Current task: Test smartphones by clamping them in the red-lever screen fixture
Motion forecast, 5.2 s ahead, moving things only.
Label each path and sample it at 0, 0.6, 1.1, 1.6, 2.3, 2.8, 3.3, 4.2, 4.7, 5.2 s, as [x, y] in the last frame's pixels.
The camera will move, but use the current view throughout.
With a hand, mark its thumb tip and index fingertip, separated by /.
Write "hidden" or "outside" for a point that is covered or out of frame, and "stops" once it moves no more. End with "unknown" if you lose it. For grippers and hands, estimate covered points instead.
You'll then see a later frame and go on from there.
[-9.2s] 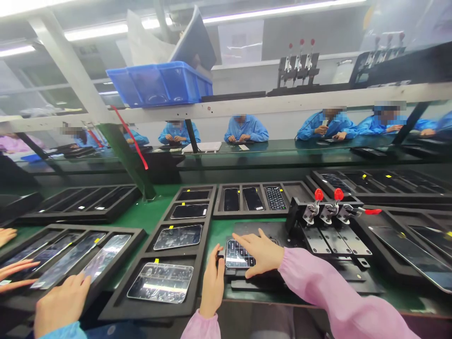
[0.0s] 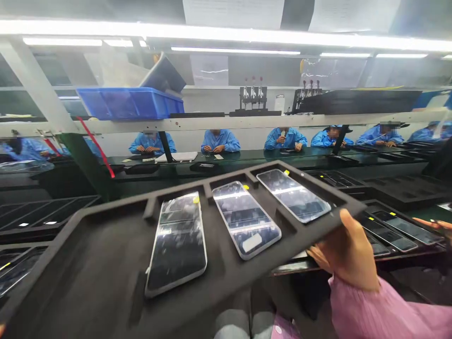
black foam tray: [187, 250] [229, 194] [234, 199] [232, 198] stops
smartphone with yellow sticker: [177, 242] [221, 192] [220, 199] [217, 197] [217, 200] [217, 203] [223, 232] [216, 240] stops
smartphone with yellow sticker and white label: [245, 218] [243, 188] [240, 197] stops
smartphone with yellow sticker: [292, 194] [263, 178] [259, 190] [257, 193] stops
right hand: [338, 213]/[319, 207] [274, 176]/[278, 176] [268, 194]/[274, 192] [264, 199]/[269, 200] [273, 163]/[270, 164] [226, 219]/[226, 199] [232, 235]/[231, 230] [231, 259]/[230, 231] [235, 253]/[229, 224] [231, 251]/[233, 227]

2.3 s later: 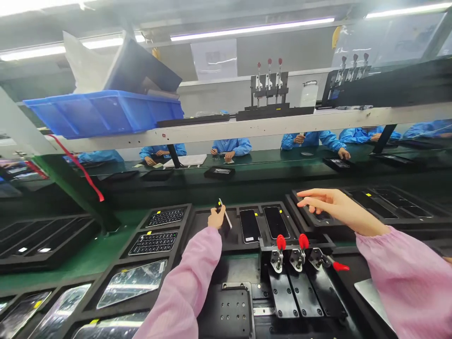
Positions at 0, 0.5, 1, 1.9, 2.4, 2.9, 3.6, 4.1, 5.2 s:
smartphone with yellow sticker: [220, 243] [215, 268] [223, 331] [216, 319] [216, 322] [215, 318] [216, 316] [219, 316] [254, 314]
black sliding phone holder: [227, 315] [227, 315] [227, 315] [227, 315] [227, 315] [227, 315] [227, 315] [227, 315] outside
right hand: [307, 198]/[298, 195] outside/[228, 272] outside/[237, 312] outside/[237, 298] outside/[236, 286] [238, 338]/[242, 290] [240, 334]/[249, 292] outside outside

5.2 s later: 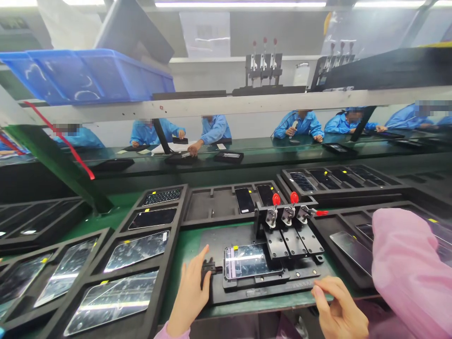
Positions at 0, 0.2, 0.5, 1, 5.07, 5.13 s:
red-handled clamp lever: [276, 200] [276, 200] [278, 202] [273, 226] stops
left hand: [206, 269]/[209, 248] [211, 270]/[212, 250] [226, 278]/[231, 260] [230, 283]/[233, 260] [226, 277]/[217, 248] [226, 277]/[217, 248]
right hand: [316, 288]/[317, 287] [311, 256]/[310, 254] [270, 197]/[272, 206] [265, 251]/[267, 229] unknown

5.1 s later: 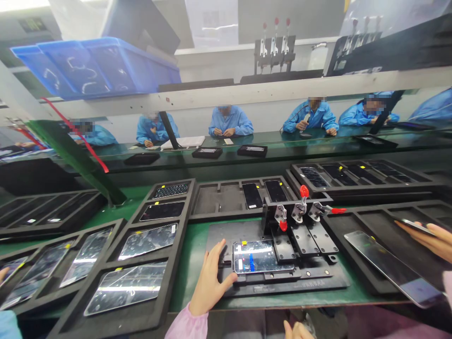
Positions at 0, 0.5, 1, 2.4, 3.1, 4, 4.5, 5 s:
smartphone with yellow sticker: [260, 256] [260, 256] [260, 256] [260, 256] [271, 254] stops
black sliding phone holder: [263, 276] [263, 276] [263, 276] [263, 276] [277, 275] stops
red-handled clamp lever: [304, 191] [304, 191] [304, 191] [304, 191] [304, 191] [307, 200] [303, 224] [302, 224]
left hand: [234, 271]/[224, 242] [233, 270]/[223, 242] [232, 269]/[223, 242] [223, 262]/[224, 245] [234, 260]/[237, 244] [235, 263]/[235, 244] [236, 269]/[236, 251] [258, 269]/[258, 246]

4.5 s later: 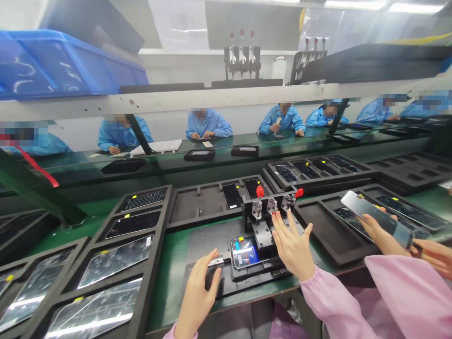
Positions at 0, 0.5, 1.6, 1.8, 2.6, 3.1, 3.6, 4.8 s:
red-handled clamp lever: [276, 217] [275, 216] [275, 216] [275, 216] [275, 216] [275, 216] [275, 216] [276, 186]
left hand: [218, 270]/[217, 252] [239, 266]/[238, 244] [227, 266]/[222, 245] [227, 265]/[223, 246] [227, 265]/[223, 246] [227, 264]/[224, 246] [228, 265]/[224, 246] [226, 258]/[227, 250]
right hand: [277, 232]/[272, 214] [294, 241]/[284, 223] [308, 262]/[304, 267] [306, 262]/[313, 276] unknown

